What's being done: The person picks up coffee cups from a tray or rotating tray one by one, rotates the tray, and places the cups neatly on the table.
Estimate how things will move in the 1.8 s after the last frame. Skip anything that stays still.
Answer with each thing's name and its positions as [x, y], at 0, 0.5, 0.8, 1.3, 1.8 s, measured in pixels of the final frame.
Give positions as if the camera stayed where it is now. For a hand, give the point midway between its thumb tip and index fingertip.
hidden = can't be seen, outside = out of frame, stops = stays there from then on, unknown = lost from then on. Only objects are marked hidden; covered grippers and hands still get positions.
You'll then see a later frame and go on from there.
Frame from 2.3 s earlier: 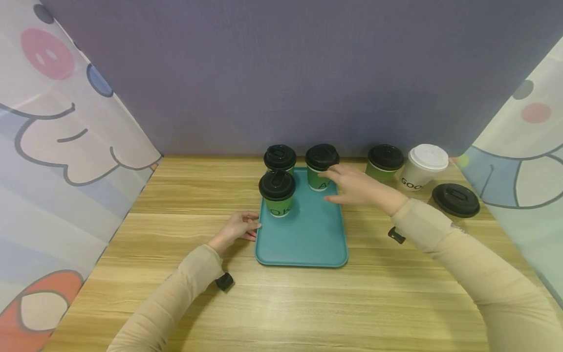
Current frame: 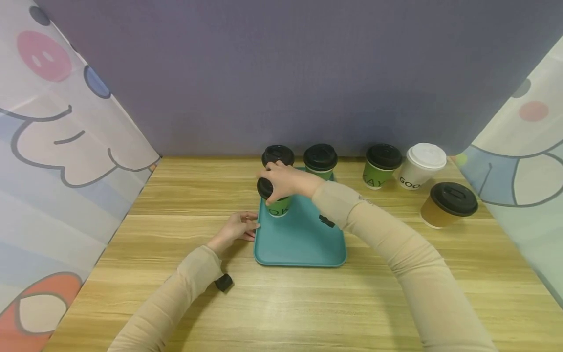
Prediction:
green coffee cup with black lid: [276, 194] [276, 194] [277, 195] [278, 194] [289, 192]
right hand: [257, 192] [258, 193] [258, 195] [260, 193] [272, 189]

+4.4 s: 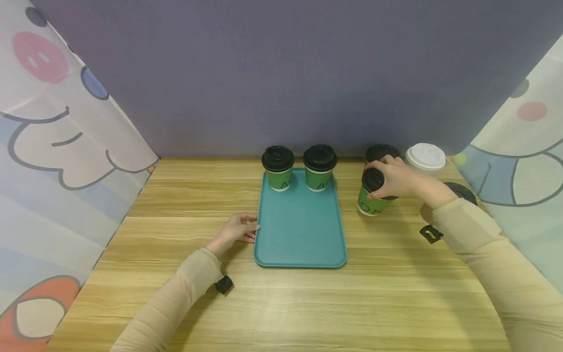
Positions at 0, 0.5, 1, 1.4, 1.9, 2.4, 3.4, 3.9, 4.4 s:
green coffee cup with black lid: [377, 192] [388, 194] [394, 197] [397, 199] [400, 199] stops
right hand: [370, 184] [381, 186] [389, 189] [392, 190] [395, 190] [395, 193] [390, 186] [375, 179] [357, 174]

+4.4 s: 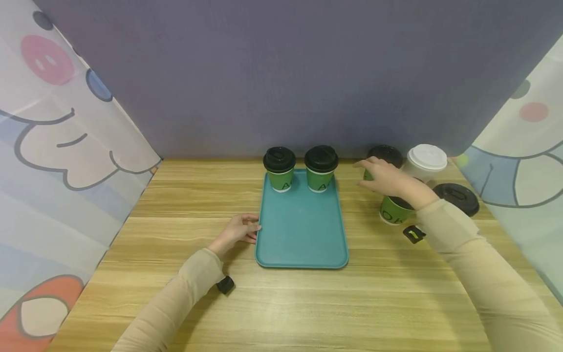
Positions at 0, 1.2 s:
right hand: [359, 175] [327, 155]

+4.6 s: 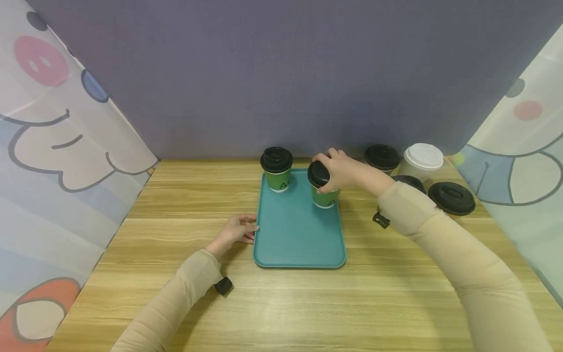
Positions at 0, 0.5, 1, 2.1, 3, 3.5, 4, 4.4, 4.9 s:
green coffee cup with black lid: [325, 184] [334, 188] [344, 193] [368, 210] [392, 220] [407, 223] [427, 226] [441, 229] [454, 232]
right hand: [316, 177] [328, 183] [339, 189] [366, 207] [393, 218] [411, 220] [434, 223] [449, 224] [464, 226]

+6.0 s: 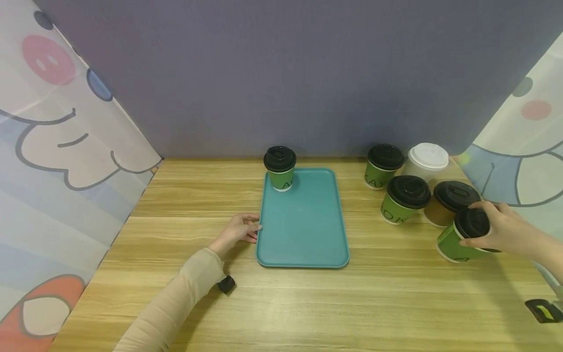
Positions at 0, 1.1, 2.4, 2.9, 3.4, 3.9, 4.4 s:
right hand: [477, 230] [458, 203] [374, 187] [348, 181] [322, 175] [303, 170] [290, 163]

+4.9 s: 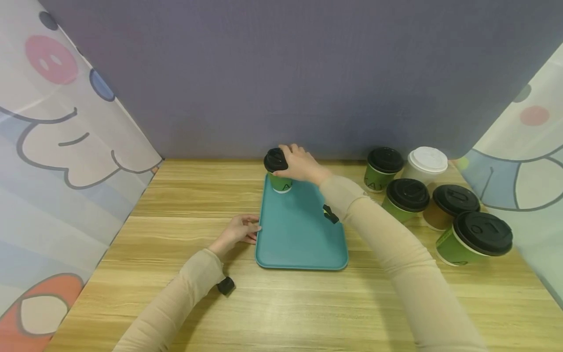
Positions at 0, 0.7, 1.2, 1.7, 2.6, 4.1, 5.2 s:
green coffee cup with black lid: [281, 170] [280, 169] [280, 170] [280, 171] [290, 170] [329, 186] [365, 201]
right hand: [274, 159] [266, 159] [265, 159] [265, 159] [277, 157] [321, 175] [363, 191]

